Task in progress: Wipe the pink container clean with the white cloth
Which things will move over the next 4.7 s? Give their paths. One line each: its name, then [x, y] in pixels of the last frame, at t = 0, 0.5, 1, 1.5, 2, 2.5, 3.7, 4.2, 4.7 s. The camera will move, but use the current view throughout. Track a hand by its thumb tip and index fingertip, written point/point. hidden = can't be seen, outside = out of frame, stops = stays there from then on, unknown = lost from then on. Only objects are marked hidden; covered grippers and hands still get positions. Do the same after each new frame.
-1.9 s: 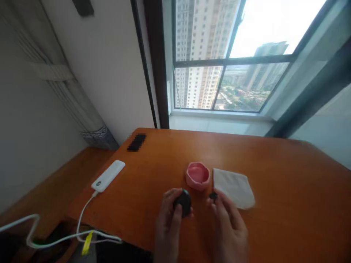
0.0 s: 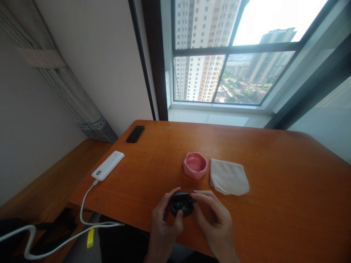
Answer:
pink faceted container: [195, 165] [195, 165] [195, 165] [195, 165] [190, 161] [199, 163] [201, 172] stops
white cloth: [229, 177] [229, 177] [229, 177] [239, 141] [203, 160] [212, 176] hidden [212, 185] [213, 185]
black earbud case: [182, 205] [173, 198] [123, 146] stops
left hand: [181, 209]/[179, 191] [170, 193]/[172, 185] [121, 143]/[121, 145] [160, 148]/[162, 140] [196, 176]/[193, 149] [205, 176]/[195, 150] [205, 190]/[199, 158] [206, 190]/[199, 159] [206, 193]/[199, 160]
right hand: [194, 204]/[191, 198] [204, 207]/[198, 192] [234, 172]/[234, 161] [234, 154]/[236, 154] [194, 174]/[198, 173] [207, 162]/[201, 167] unknown

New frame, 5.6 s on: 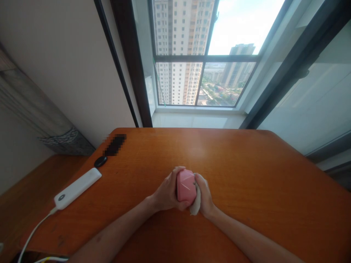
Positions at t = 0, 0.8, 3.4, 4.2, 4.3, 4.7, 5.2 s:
left hand: [191, 207]/[183, 169] [191, 211]/[184, 170] [188, 211]/[185, 170] [188, 217]/[187, 175] [186, 213]/[189, 180] [187, 212]/[187, 176] [188, 212]/[184, 169]

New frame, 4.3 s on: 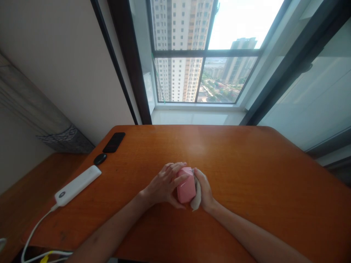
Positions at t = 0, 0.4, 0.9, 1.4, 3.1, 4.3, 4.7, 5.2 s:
left hand: [185, 209]/[188, 176] [186, 207]/[186, 172] [187, 207]/[183, 166] [186, 205]/[188, 174] [185, 209]/[187, 172] [188, 209]/[188, 173] [189, 205]/[185, 168] [185, 210]/[187, 172]

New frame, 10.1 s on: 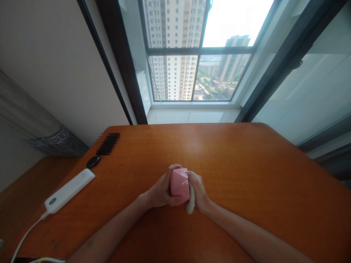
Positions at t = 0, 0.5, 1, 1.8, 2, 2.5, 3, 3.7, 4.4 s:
left hand: [185, 206]/[180, 168] [184, 210]/[183, 171] [182, 212]/[183, 173] [182, 208]/[184, 173] [183, 208]/[181, 169] [184, 210]/[184, 174] stops

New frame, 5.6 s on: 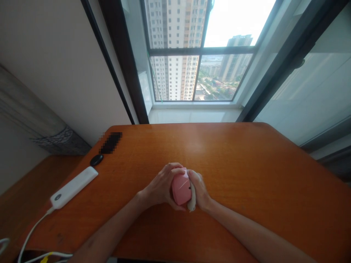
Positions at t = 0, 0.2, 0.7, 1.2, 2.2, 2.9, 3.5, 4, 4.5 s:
left hand: [184, 211]/[184, 172] [183, 211]/[183, 173] [181, 217]/[182, 172] [179, 226]/[185, 176] [180, 214]/[183, 175] [182, 213]/[178, 164] [180, 211]/[179, 163] [182, 207]/[180, 165] [181, 208]/[180, 166]
right hand: [188, 169]/[187, 185] [188, 171]/[188, 187] [187, 176]/[188, 192] [186, 179]/[191, 196] [191, 168]/[186, 183] unknown

